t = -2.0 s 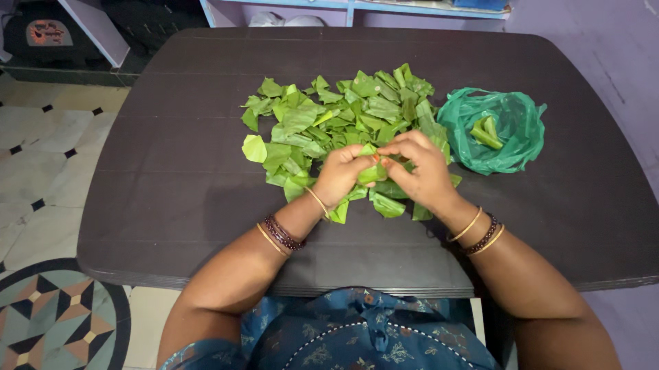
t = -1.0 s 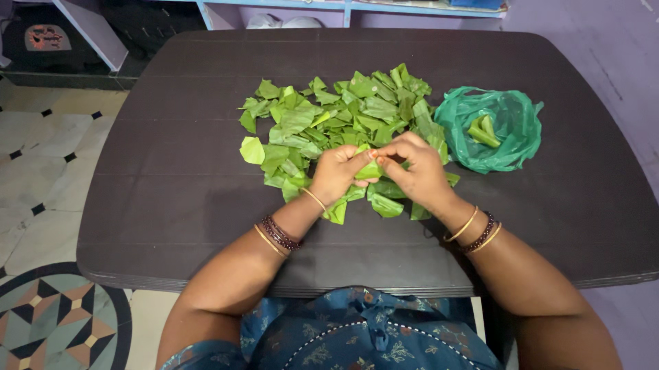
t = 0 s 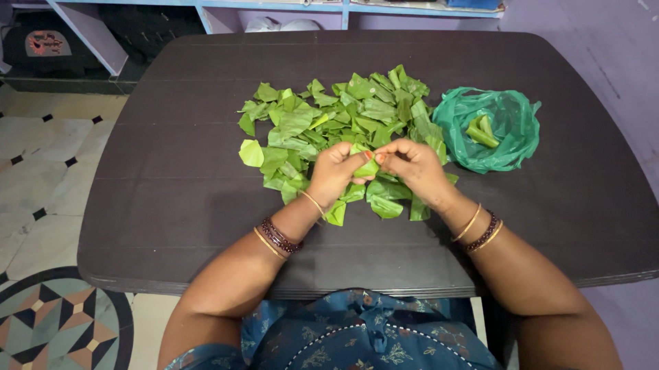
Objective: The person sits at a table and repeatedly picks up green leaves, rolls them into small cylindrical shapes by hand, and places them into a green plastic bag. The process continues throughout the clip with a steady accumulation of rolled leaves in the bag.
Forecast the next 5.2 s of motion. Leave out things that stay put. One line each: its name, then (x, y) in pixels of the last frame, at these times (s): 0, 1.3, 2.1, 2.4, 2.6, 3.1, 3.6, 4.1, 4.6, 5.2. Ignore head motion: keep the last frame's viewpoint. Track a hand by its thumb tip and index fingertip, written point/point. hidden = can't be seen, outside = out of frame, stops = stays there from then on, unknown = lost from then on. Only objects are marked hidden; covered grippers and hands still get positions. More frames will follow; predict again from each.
green leaf: (364, 163) (368, 158) (369, 156) (366, 153) (366, 153) (491, 87) (490, 108) (489, 130) stops
left hand: (366, 153)/(367, 159) (365, 150)/(368, 162) (367, 151)/(364, 164) (363, 154)/(367, 163) (366, 156)/(367, 164) (366, 183)/(365, 171) (363, 165)/(361, 166) (363, 155)/(368, 139) (371, 167)/(364, 140) (376, 169)/(377, 166)
right hand: (380, 158)/(376, 156) (379, 156)/(375, 154) (379, 161)/(380, 155) (376, 161)/(373, 151) (378, 161)/(375, 152) (505, 103)/(501, 99) (449, 132)/(445, 124) (382, 159)/(376, 151) (376, 173)/(381, 166) (385, 157)/(387, 153)

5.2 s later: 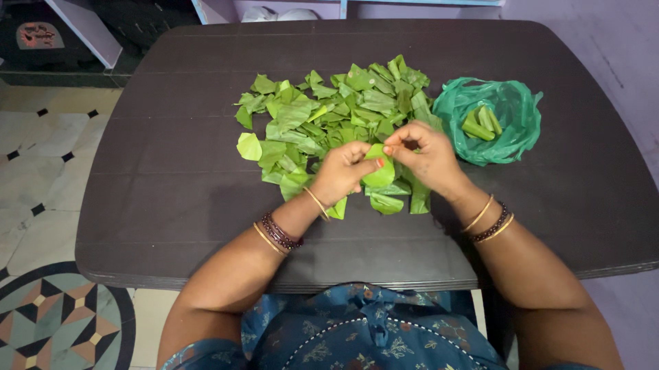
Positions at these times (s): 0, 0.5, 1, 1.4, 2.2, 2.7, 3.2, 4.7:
green leaf: (378, 168) (375, 175) (371, 176) (368, 170) (367, 164) (363, 162) (364, 160) (371, 156)
left hand: (379, 162)/(380, 159) (376, 155)/(376, 164) (377, 155)/(364, 168) (369, 150)/(368, 158) (369, 151)/(366, 159) (365, 147)/(367, 154) stops
right hand: (388, 151)/(390, 146) (385, 153)/(385, 153) (380, 157)/(380, 153) stops

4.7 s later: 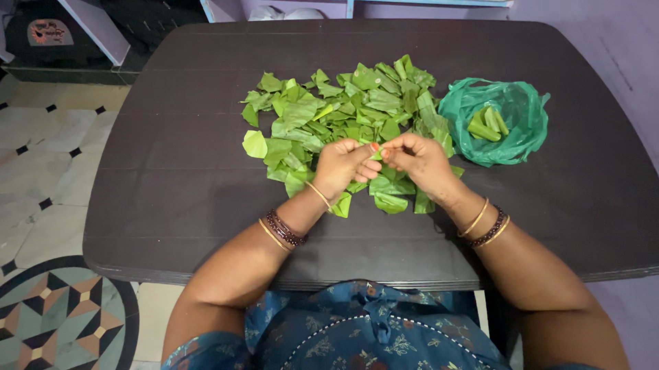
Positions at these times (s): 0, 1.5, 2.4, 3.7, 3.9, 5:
green leaf: (376, 155) (494, 110) (503, 122) stops
green leaf: hidden hidden (387, 153) (377, 175) (374, 176) (371, 174)
left hand: (373, 144)/(371, 157) (365, 146)/(369, 139) (383, 165)/(377, 128) (378, 151)/(379, 163) (378, 153)/(366, 170) (371, 153)/(369, 162)
right hand: (385, 152)/(381, 150) (508, 104)/(505, 107) (398, 155)/(399, 157) (386, 154)/(382, 149) (384, 153)/(383, 152) (380, 162)/(385, 156)

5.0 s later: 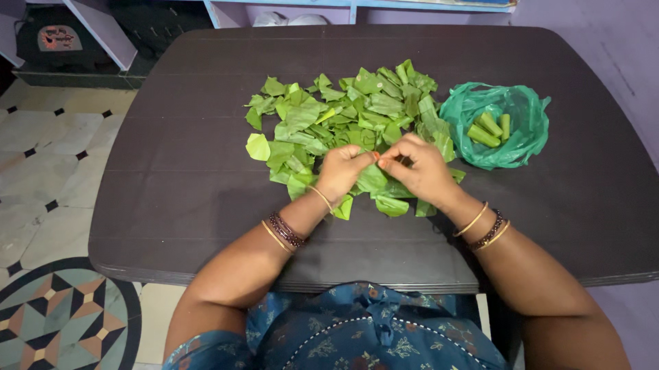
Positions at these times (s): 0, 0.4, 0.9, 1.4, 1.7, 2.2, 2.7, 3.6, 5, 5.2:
green leaf: (373, 177) (377, 174) (374, 167) (373, 166) (376, 165) (377, 162) (375, 158) (380, 154) (495, 118) (495, 118)
left hand: (373, 155)/(371, 164) (378, 155)/(368, 170) (376, 153)/(375, 160) (372, 150)/(370, 161) (377, 152)/(371, 167) (375, 150)/(371, 164) (370, 152)/(374, 160) (374, 155)/(376, 155) (376, 159)/(365, 133) (383, 159)/(375, 165)
right hand: (382, 165)/(386, 159) (384, 155)/(387, 156) (386, 155)/(382, 156) (384, 156)/(381, 153) (384, 158)/(391, 158) (384, 155)/(383, 157) (380, 165)/(384, 160) (383, 156)/(384, 145) (396, 150)/(396, 144) (388, 155)/(384, 147)

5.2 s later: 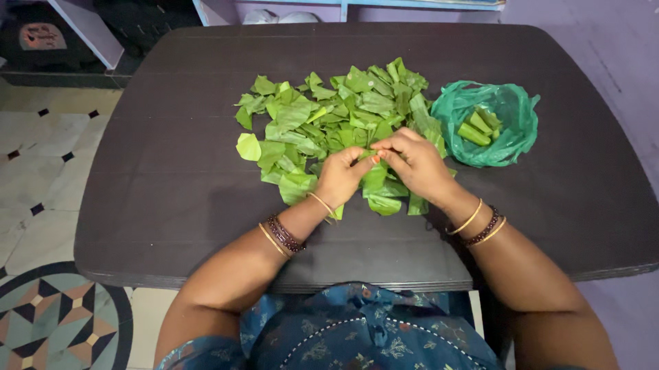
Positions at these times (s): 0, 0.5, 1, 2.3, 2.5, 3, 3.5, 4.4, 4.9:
green leaf: (374, 173) (362, 174) (368, 173) (367, 166) (367, 166) (365, 164) (366, 163) (368, 156) (369, 152)
left hand: (377, 159)/(369, 165) (367, 152)/(353, 167) (372, 153)/(351, 172) (370, 151)/(365, 166) (368, 150)/(367, 163) (368, 149)/(366, 164) (368, 151)/(367, 164) (364, 147)/(370, 158) (364, 148)/(369, 159)

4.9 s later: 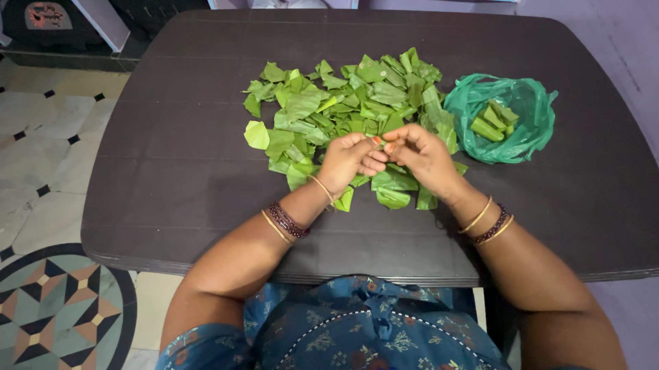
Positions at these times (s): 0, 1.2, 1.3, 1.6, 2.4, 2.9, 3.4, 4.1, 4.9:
green leaf: (379, 143) (460, 89) (495, 86) (495, 92) (497, 109) stops
oblong green leaf: (426, 198) (426, 198) (426, 198) (426, 198) (407, 183) (397, 162) (404, 158) hidden hidden
broad green leaf: (393, 198) (393, 198) (393, 198) (402, 196) (378, 173) (372, 180) (357, 191) (382, 153) (386, 169)
left hand: (373, 140)/(378, 151) (376, 148)/(378, 145) (385, 153)/(386, 143) (410, 213)/(428, 179) (385, 176)/(390, 141) (384, 154)/(386, 140) (363, 133)/(366, 126) (373, 147)/(381, 136) (390, 168)/(391, 159)
right hand: (390, 145)/(386, 141) (468, 106)/(468, 101) (500, 98)/(499, 99) (503, 115)/(502, 111) (405, 176)/(404, 168) (393, 158)/(394, 152) (359, 211)/(353, 196) (397, 146)/(393, 139) (394, 150)/(394, 130)

